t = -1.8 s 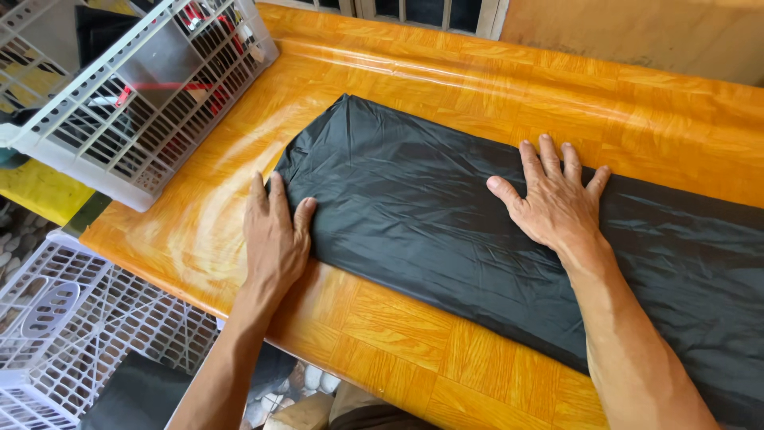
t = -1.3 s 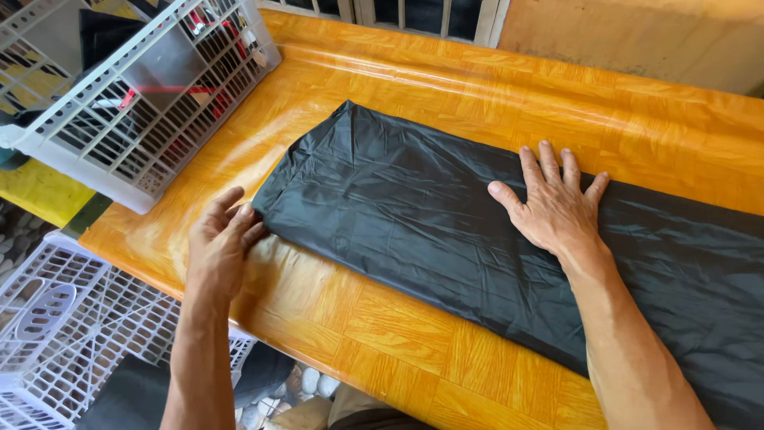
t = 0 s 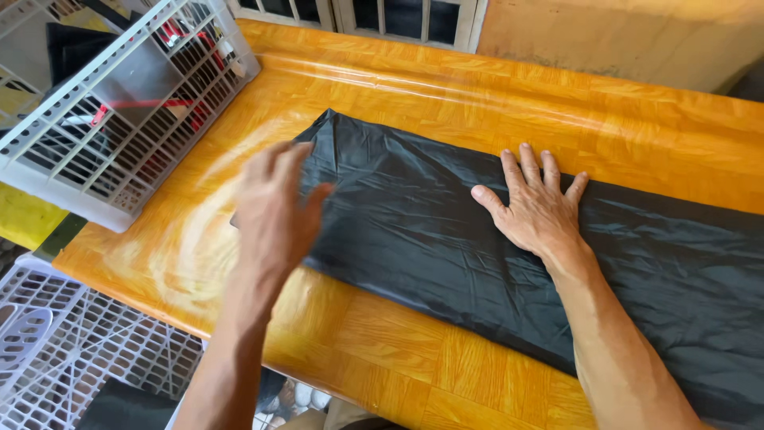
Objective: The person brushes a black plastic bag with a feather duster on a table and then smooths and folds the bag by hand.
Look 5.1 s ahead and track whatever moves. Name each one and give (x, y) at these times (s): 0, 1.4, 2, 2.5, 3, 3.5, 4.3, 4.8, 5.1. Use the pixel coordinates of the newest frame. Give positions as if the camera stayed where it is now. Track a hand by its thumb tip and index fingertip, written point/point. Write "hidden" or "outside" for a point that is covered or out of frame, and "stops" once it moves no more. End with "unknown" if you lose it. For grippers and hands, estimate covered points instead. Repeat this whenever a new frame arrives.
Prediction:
black plastic bag: (537, 258) (538, 254) (605, 208) (559, 265) (563, 275) (547, 271) (536, 269) (538, 273) (533, 269)
left hand: (328, 186)/(307, 144) (466, 177)/(470, 153) (471, 198)/(462, 217) (425, 279)/(412, 297) (434, 290)/(411, 308) (514, 267)/(527, 227) (545, 234)/(543, 192) stops
right hand: (478, 183)/(505, 154) (647, 215)/(650, 169) (708, 247)/(716, 286) (643, 361)/(618, 340) (472, 333)/(482, 269) (466, 331)/(477, 281) (545, 174)/(564, 138) (571, 214)/(601, 185) (666, 226)/(695, 208)

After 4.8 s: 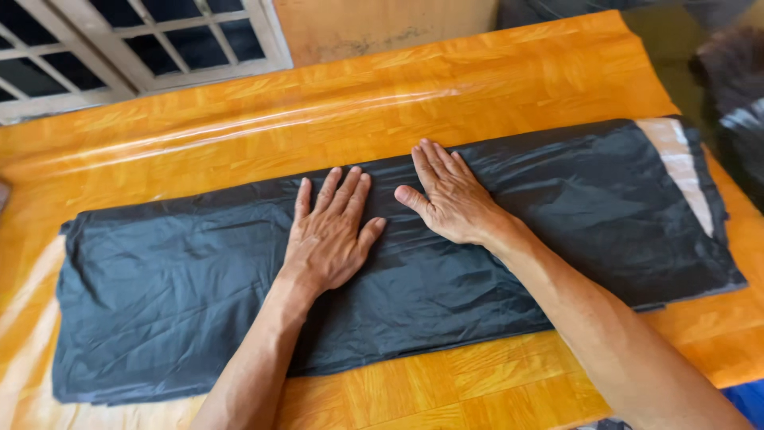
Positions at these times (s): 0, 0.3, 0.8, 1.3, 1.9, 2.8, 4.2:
black plastic bag: (400, 257) (395, 255) (397, 255) (396, 256) (397, 258) (387, 259) (374, 261)
left hand: (384, 222)/(366, 178) (384, 220)/(366, 179) (383, 223)/(368, 177) (379, 227)/(373, 186) (385, 221)/(366, 179) (383, 221)/(364, 178) (401, 251)/(380, 181)
right hand: (398, 192)/(414, 152) (471, 167)/(489, 137) (568, 137)/(602, 122) (323, 215)/(338, 165) (543, 135)/(576, 115) (491, 165)/(516, 136) (589, 253)/(619, 197)

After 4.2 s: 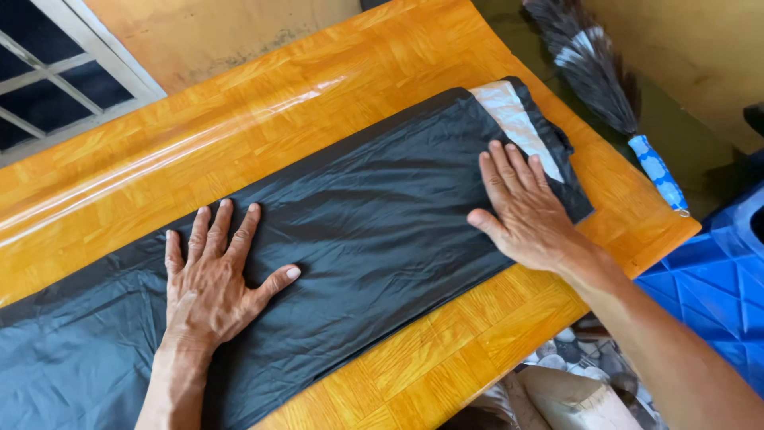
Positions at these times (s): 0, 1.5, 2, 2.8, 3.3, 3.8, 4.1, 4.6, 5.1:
right hand: (472, 216)/(483, 156) (555, 171)/(553, 158) (539, 175)/(543, 147) (521, 154)/(519, 149) (517, 181)/(521, 172) (535, 179)/(520, 183) (545, 172)/(544, 163) (560, 178)/(564, 163) (556, 189)/(564, 174)

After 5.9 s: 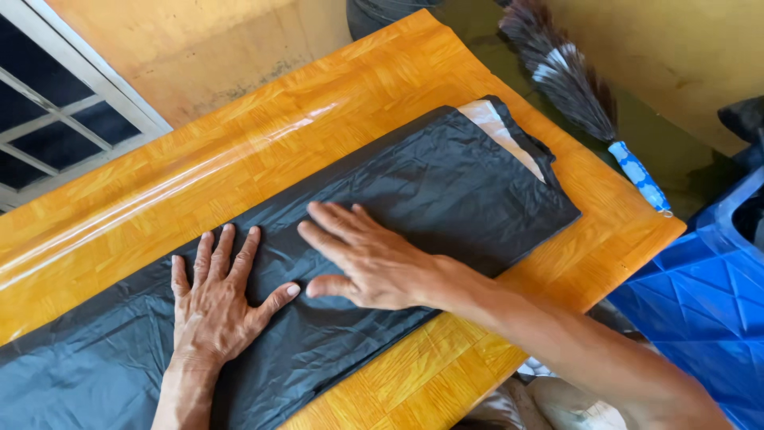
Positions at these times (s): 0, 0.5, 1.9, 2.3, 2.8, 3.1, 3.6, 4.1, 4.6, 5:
right hand: (312, 291)/(300, 224) (408, 155)/(440, 116) (415, 93)/(456, 67) (352, 184)/(381, 132) (409, 136)/(455, 96) (398, 135)/(441, 89) (309, 210)/(358, 158) (272, 248)/(305, 183) (288, 228)/(318, 173) (359, 162)/(396, 125)

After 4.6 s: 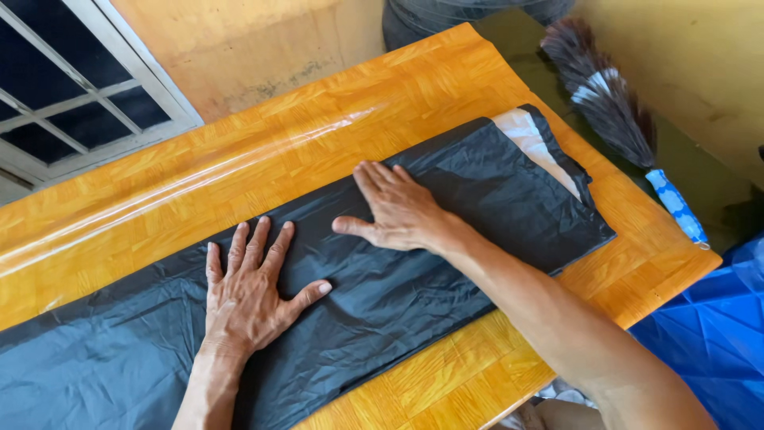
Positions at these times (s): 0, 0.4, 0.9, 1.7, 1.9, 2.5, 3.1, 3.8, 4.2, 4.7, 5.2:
black plastic bag: (306, 296) (306, 298) (303, 302) (298, 304) (302, 303) (289, 311) (325, 291) (328, 286) (335, 283) stops
left hand: (329, 285)/(290, 225) (329, 284)/(290, 226) (326, 287)/(290, 224) (323, 287)/(288, 225) (326, 287)/(289, 225) (325, 286)/(285, 225) (292, 268)/(258, 225) (175, 289)/(124, 281) (158, 298)/(74, 295) (116, 296)/(54, 304) (118, 297)/(34, 310)
right hand: (329, 225)/(357, 174) (400, 167)/(436, 133) (354, 273)/(365, 202) (505, 228)/(512, 173) (527, 212)/(537, 166) (440, 193)/(432, 128) (281, 246)/(280, 211) (279, 250)/(279, 212) (270, 256)/(280, 211) (260, 276)/(275, 212) (259, 293)/(272, 213)

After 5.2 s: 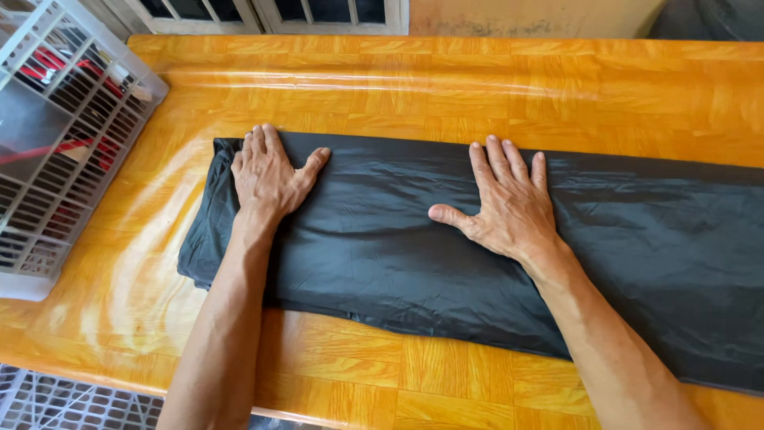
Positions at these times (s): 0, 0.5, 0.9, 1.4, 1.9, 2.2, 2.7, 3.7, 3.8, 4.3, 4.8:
left hand: (328, 148)/(269, 125) (501, 216)/(468, 174) (394, 191)/(355, 157) (325, 179)/(278, 156) (303, 161)/(265, 152) (300, 153)/(260, 143) (276, 133)/(262, 142) (245, 122)/(227, 121) (244, 119)/(226, 121) (243, 124)/(225, 125) (244, 125)/(232, 122)
right hand: (431, 211)/(475, 148) (455, 221)/(472, 152) (434, 209)/(475, 146) (430, 209)/(473, 149) (433, 210)/(474, 149) (432, 209)/(474, 148) (432, 209)/(474, 149) stops

